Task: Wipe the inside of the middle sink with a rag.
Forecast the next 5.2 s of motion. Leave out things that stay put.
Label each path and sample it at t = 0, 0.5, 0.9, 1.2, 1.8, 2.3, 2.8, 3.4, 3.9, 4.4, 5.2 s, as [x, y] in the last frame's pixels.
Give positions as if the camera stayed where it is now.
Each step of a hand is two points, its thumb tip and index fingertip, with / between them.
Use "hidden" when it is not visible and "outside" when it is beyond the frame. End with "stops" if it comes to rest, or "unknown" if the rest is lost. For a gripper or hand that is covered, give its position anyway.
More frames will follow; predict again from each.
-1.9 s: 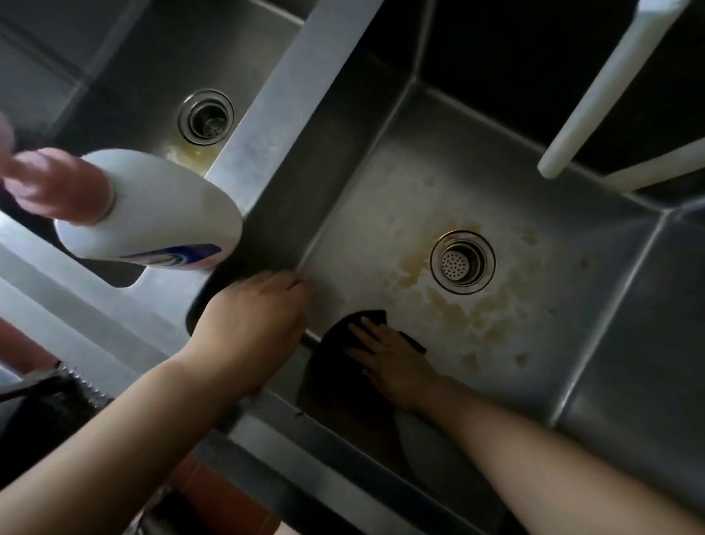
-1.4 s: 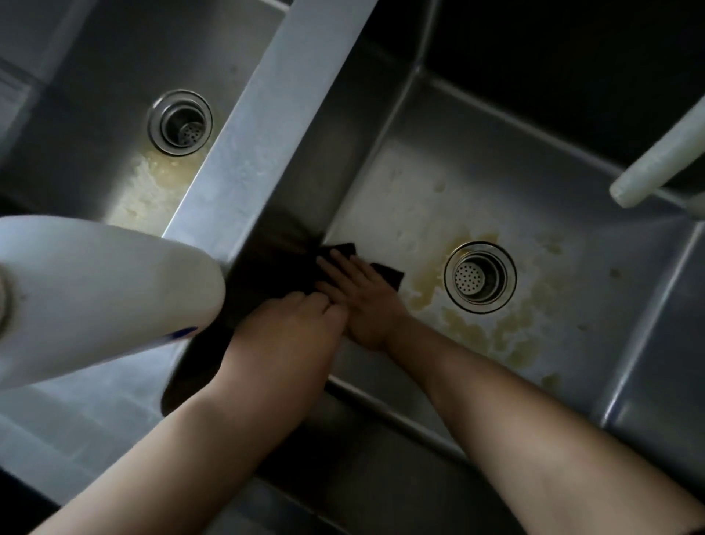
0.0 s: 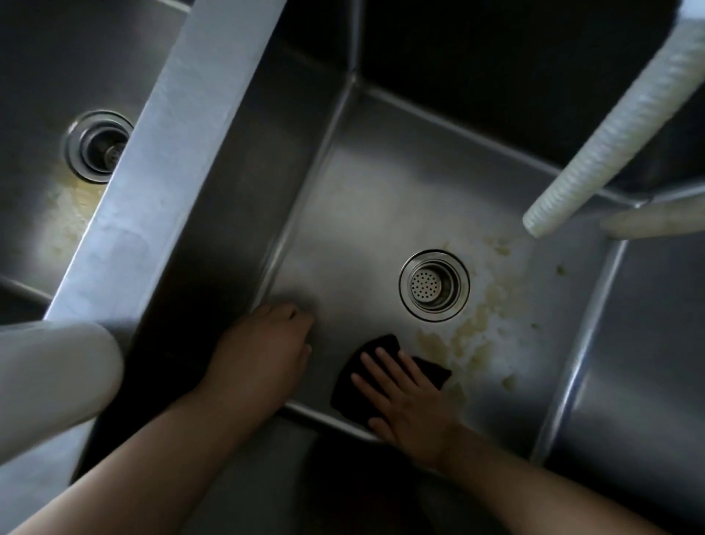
dark brown rag: [386, 382] [361, 215] [380, 135] [481, 179] [562, 268] [446, 215] [499, 251] [433, 351] [445, 255] [481, 310] [439, 311]
left hand: [311, 345]/[311, 324] [294, 369]/[293, 340] [311, 395]/[318, 343] [353, 308]/[375, 266] [328, 305]/[343, 253] [326, 307]/[343, 255] [328, 316]/[343, 258] [331, 306]/[344, 257] [332, 319]/[345, 257] [364, 304]/[398, 272] [382, 322]/[420, 275]
right hand: [373, 417]/[358, 371] [338, 243]/[343, 195] [351, 146]/[360, 99] [460, 190]/[476, 151] [532, 259]/[568, 243] [414, 216]/[444, 180] [472, 254]/[489, 216] [408, 365]/[416, 320] [427, 260]/[441, 219] [476, 318]/[489, 291] [428, 312]/[426, 296]

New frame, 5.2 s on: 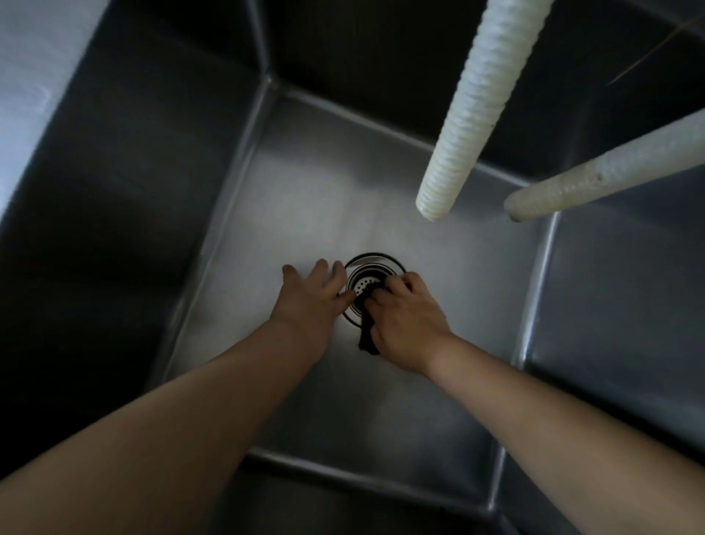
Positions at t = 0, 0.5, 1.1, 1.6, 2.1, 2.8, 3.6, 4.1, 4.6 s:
dark brown rag: [380, 317] [382, 315] [374, 324] [446, 282] [439, 304] [450, 296] [487, 347] [455, 444] [353, 407]
left hand: [319, 336]/[357, 280] [318, 337]/[356, 281] [315, 337]/[356, 285] [315, 333]/[356, 259] [315, 348]/[341, 256] [307, 334]/[318, 270] [316, 349]/[318, 272] [279, 369]/[289, 312] [207, 372]/[204, 338]
right hand: [368, 319]/[366, 303] [352, 313]/[364, 308] [364, 322]/[363, 309] [424, 306]/[439, 255] [404, 325]/[420, 272] [421, 323]/[426, 267] [455, 360]/[485, 314] [413, 435]/[468, 415] [306, 394]/[377, 396]

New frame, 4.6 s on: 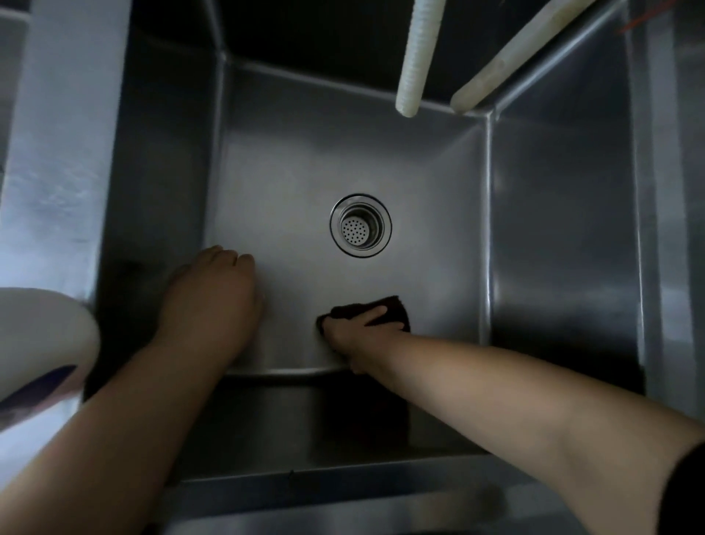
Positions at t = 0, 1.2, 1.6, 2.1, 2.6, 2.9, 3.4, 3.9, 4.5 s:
dark brown rag: [367, 320] [297, 231] [371, 164] [404, 259] [320, 192] [310, 235] [430, 246] [404, 320] [289, 298]
left hand: [258, 293]/[245, 272] [250, 298]/[240, 276] [251, 300]/[241, 276] [261, 298]/[251, 276] [263, 297]/[256, 277] [249, 297]/[241, 289] [249, 300]/[238, 290] [243, 298]/[238, 291] [226, 282]/[230, 278]
right hand: [327, 318]/[383, 309] [293, 275]/[269, 229] [344, 190]/[343, 147] [380, 299]/[382, 250] [294, 224]/[291, 177] [289, 270]/[280, 224] [404, 271]/[403, 228] [406, 364]/[380, 322] [270, 327]/[251, 278]

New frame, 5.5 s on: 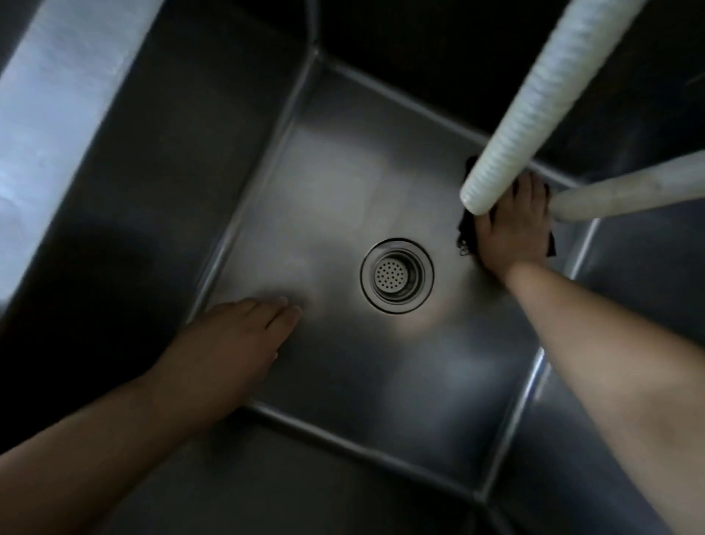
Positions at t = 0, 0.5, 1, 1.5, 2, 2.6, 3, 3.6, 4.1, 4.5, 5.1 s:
dark brown rag: [506, 212] [481, 298] [463, 326] [537, 231] [488, 394] [356, 340] [280, 252] [365, 407] [488, 342] [504, 354] [467, 388]
left hand: [245, 383]/[273, 328] [317, 329]/[343, 290] [314, 308]/[330, 275] [307, 321]/[329, 276] [310, 347]/[321, 285] [121, 467]/[147, 420] [121, 445]/[118, 455] [155, 444]/[134, 457] [239, 415]/[225, 414] [247, 407]/[242, 403] [250, 409]/[238, 396]
right hand: [479, 206]/[509, 171] [445, 306]/[472, 263] [423, 342]/[445, 291] [498, 227]/[540, 194] [442, 400]/[481, 355] [321, 365]/[333, 306] [236, 275]/[248, 219] [351, 446]/[335, 399] [447, 356]/[470, 303] [460, 348]/[505, 317] [420, 378]/[476, 352]

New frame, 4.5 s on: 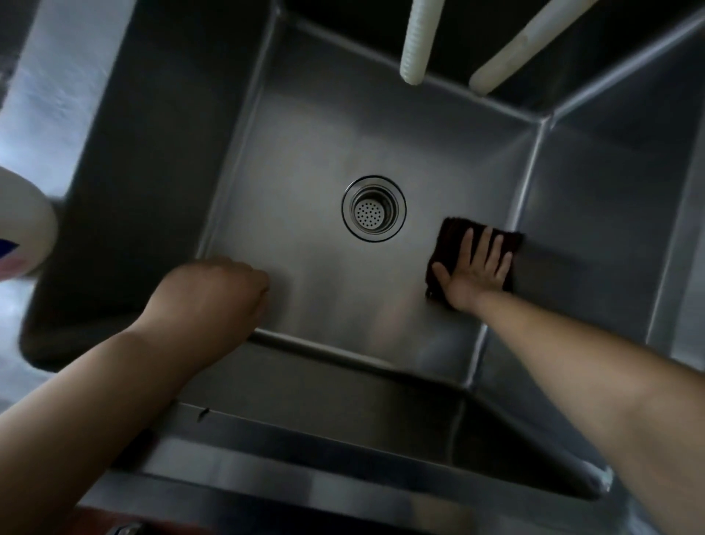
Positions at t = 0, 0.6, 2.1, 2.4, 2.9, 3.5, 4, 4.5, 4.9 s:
dark brown rag: [473, 263] [444, 295] [433, 211] [389, 138] [317, 86] [491, 180] [410, 276] [314, 250] [399, 294]
left hand: [259, 296]/[254, 297] [262, 284]/[250, 286] [252, 301]/[251, 282] [254, 290]/[255, 270] [258, 265]/[251, 272] [266, 258]/[251, 269] [262, 252]/[254, 252] [249, 242]/[246, 241] [250, 255]/[245, 253]
right hand: [435, 263]/[470, 232] [404, 293]/[449, 266] [398, 228]/[416, 182] [353, 152]/[370, 108] [287, 108]/[290, 64] [457, 186]/[484, 151] [373, 296]/[397, 251] [283, 282]/[280, 232] [384, 331]/[373, 282]

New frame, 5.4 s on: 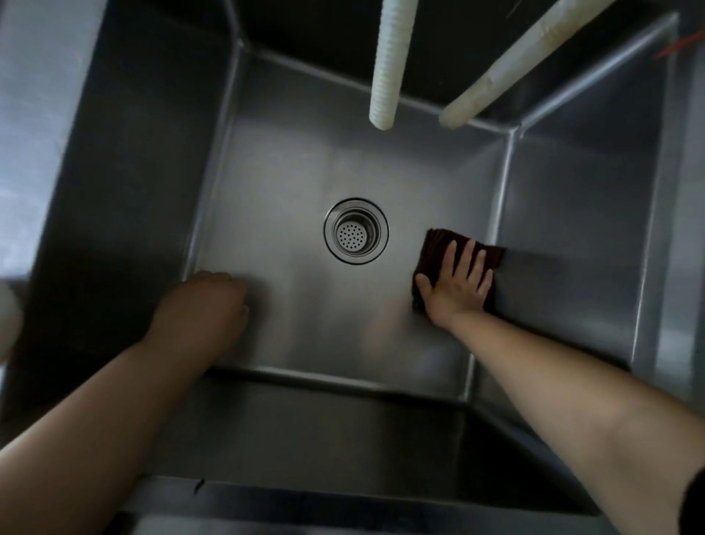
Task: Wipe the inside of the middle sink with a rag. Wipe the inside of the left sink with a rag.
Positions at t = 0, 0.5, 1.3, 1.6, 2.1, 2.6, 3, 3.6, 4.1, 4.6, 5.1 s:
dark brown rag: [455, 272] [389, 336] [214, 526] hidden hidden hidden hidden outside outside outside outside
left hand: [243, 304]/[237, 300] [244, 301]/[244, 298] [214, 530]/[179, 477] unknown
right hand: [419, 274]/[454, 243] [378, 350]/[408, 323] outside/[225, 454] unknown

